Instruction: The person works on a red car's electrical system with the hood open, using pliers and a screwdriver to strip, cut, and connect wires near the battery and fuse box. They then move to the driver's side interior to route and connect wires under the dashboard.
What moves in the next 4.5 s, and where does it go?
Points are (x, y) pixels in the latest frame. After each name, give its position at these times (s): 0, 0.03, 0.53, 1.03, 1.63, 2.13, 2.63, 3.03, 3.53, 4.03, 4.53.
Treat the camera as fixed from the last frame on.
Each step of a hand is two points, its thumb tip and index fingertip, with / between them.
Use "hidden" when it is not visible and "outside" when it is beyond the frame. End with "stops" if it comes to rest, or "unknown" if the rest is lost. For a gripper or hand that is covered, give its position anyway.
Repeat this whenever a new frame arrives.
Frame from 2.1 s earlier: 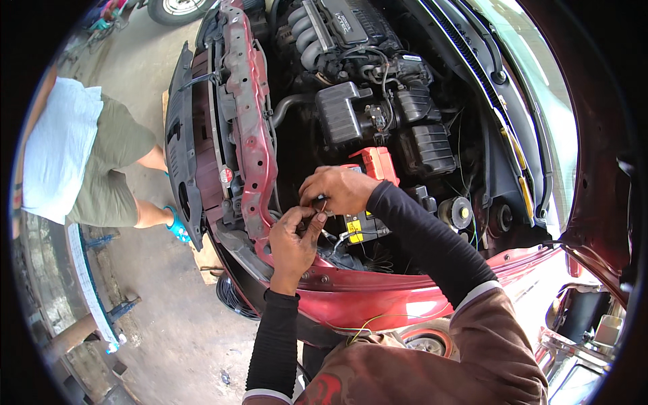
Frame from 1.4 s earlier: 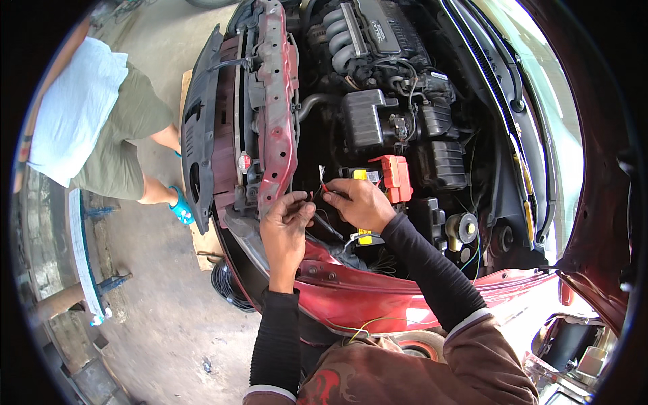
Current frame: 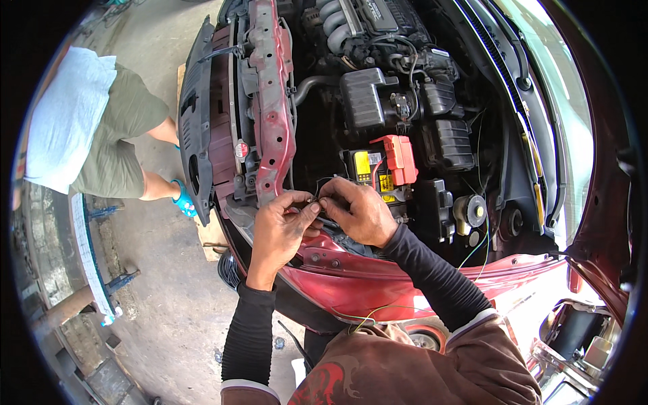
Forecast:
left hand: (318, 205)/(316, 203) (318, 206)/(316, 203) (321, 205)/(324, 196) (325, 213)/(333, 202) (333, 210)/(335, 202) (332, 206)/(333, 202) (335, 211)/(334, 208) (334, 209)/(337, 203) (335, 210)/(339, 200) (349, 229)/(345, 219) (349, 233)/(344, 224)
right hand: (326, 205)/(327, 196) (327, 205)/(327, 197) (338, 205)/(335, 187) (345, 214)/(344, 206) (351, 213)/(349, 202) (350, 214)/(347, 196) (357, 224)/(349, 204) (348, 201)/(346, 211) (351, 201)/(350, 208) (355, 223)/(356, 218) (361, 229)/(358, 223)

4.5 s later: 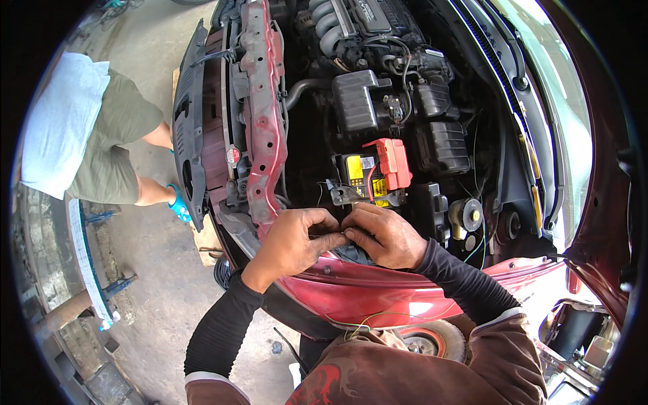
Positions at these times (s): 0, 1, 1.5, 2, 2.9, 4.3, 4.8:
red wire: (370, 184) (369, 188) (377, 184) (372, 186) (369, 184) (347, 204) (356, 210)
left hand: (341, 240)/(336, 231) (334, 230)/(338, 229) (334, 244)/(345, 231) (341, 242)/(337, 235) (341, 226)/(345, 226) (339, 208)/(334, 203) (345, 227)/(347, 213)
right hand: (352, 236)/(350, 229) (353, 241)/(348, 228) (351, 231)/(350, 229) (354, 241)/(353, 232) (355, 235)/(350, 225) (355, 217)/(352, 197) (354, 212)/(352, 209)

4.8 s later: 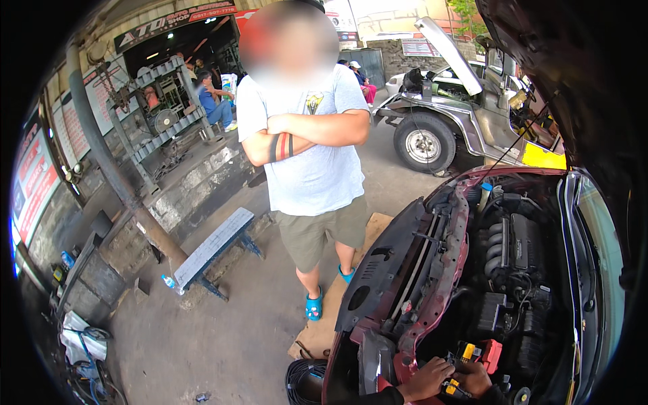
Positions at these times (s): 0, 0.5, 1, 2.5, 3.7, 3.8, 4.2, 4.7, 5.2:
red wire: (458, 371) (447, 371) (446, 373) stops
coil of black tubing: (307, 382) (307, 382) (307, 382) (307, 382) (292, 391) (279, 392) (289, 387) stops
roll of black electrical tape: hidden hidden hidden hidden (333, 343) (330, 335) (302, 367) (273, 400) outside
left hand: (443, 380)/(450, 372) (424, 371)/(429, 352) outside outside (275, 403)/(261, 401) outside outside (255, 395)/(260, 388) outside
right hand: (453, 374)/(452, 373) (439, 379)/(444, 365) (469, 366)/(482, 353) outside (330, 345)/(335, 344) (328, 340)/(331, 339) (298, 370)/(302, 374) outside outside

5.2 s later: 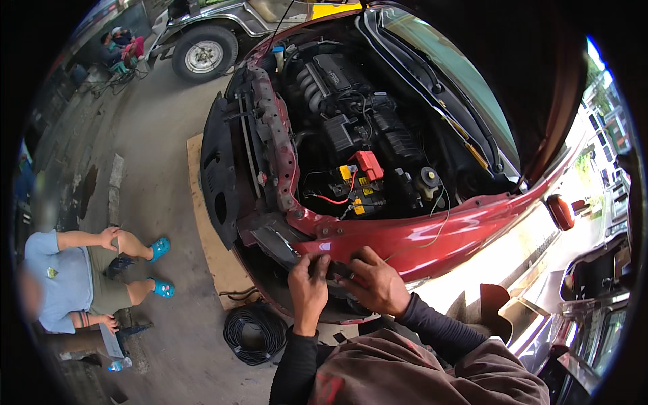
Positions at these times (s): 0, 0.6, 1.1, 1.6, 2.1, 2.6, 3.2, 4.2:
red wire: (337, 201) (334, 213) (349, 199) (349, 202) (347, 203) (360, 204) (361, 199) (351, 206)
roll of black electrical tape: (339, 271) (351, 214) (342, 204) (342, 205) (360, 189) (364, 215) (355, 210) (349, 216)
left hand: (326, 257)/(326, 260) (312, 201)/(313, 197) (334, 196)/(335, 186) (335, 196)/(332, 197) (337, 194)/(331, 205) (347, 205)/(347, 205) (350, 199)/(346, 209) (338, 205)/(335, 210)
right hand: (344, 285)/(348, 270) (357, 221)/(359, 216) (340, 209)/(347, 206) (339, 212)/(345, 210) (358, 195)/(360, 194) (362, 218)/(356, 208) (354, 207)/(351, 206) (354, 210)/(351, 212)

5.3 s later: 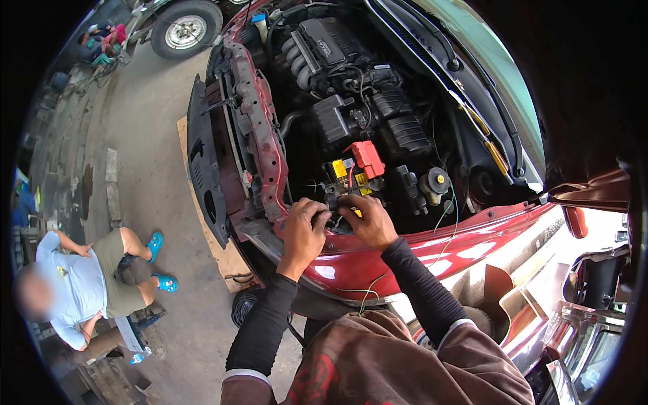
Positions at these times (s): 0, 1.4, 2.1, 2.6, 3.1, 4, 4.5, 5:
red wire: (349, 190) (342, 186) (349, 185) (345, 185) (346, 183) (350, 179) (354, 184) (358, 179)
roll of black electrical tape: (338, 209) (333, 211) (344, 207) (334, 192) (332, 193) (326, 196) (342, 192) (340, 209)
left hand: (328, 214)/(326, 208) (333, 201)/(338, 211) (351, 210)/(348, 218) (340, 190)/(333, 191) (340, 191)/(338, 194) (337, 193)/(332, 194) (343, 201)/(337, 200) (335, 197)/(335, 203)
right hand: (343, 209)/(343, 202) (356, 214)/(350, 208) (353, 210)/(351, 204) (349, 210)/(346, 203) (353, 206)/(349, 199) (352, 205)/(349, 199) (358, 193)/(359, 179) (338, 215)/(342, 207)

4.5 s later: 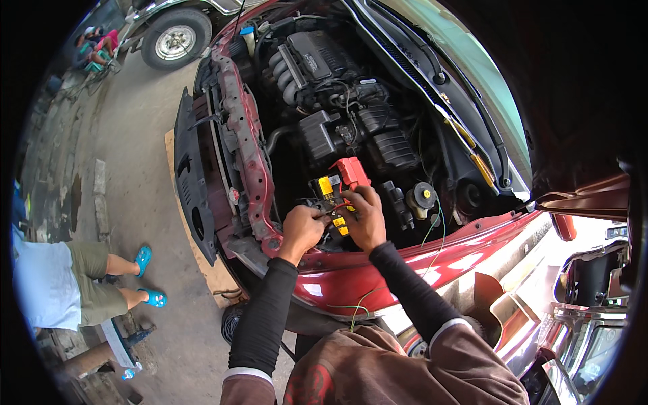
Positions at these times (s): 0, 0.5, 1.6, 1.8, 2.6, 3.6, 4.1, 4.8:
red wire: (341, 205) (345, 200) (334, 207) (332, 209) (255, 287) (255, 287) (255, 287) (318, 230)
roll of black electrical tape: (329, 211) (326, 228) (471, 125) (475, 130) stops
thin, nearly used tape roll: hidden hidden hidden hidden hidden (247, 292) (248, 367) (341, 266)
left hand: (330, 219)/(323, 217) (321, 215)/(322, 221) (302, 209)/(307, 214) (294, 214)/(295, 212) (290, 312)/(287, 307) (298, 355)/(295, 352) (241, 323)/(241, 321) (288, 228)/(290, 224)
right hand: (344, 210)/(346, 196) (325, 233)/(329, 224) (466, 122)/(474, 108) (436, 168)/(439, 154) (318, 239)/(313, 216) (249, 296)/(249, 293) (245, 373)/(242, 361) (340, 277)/(342, 272)

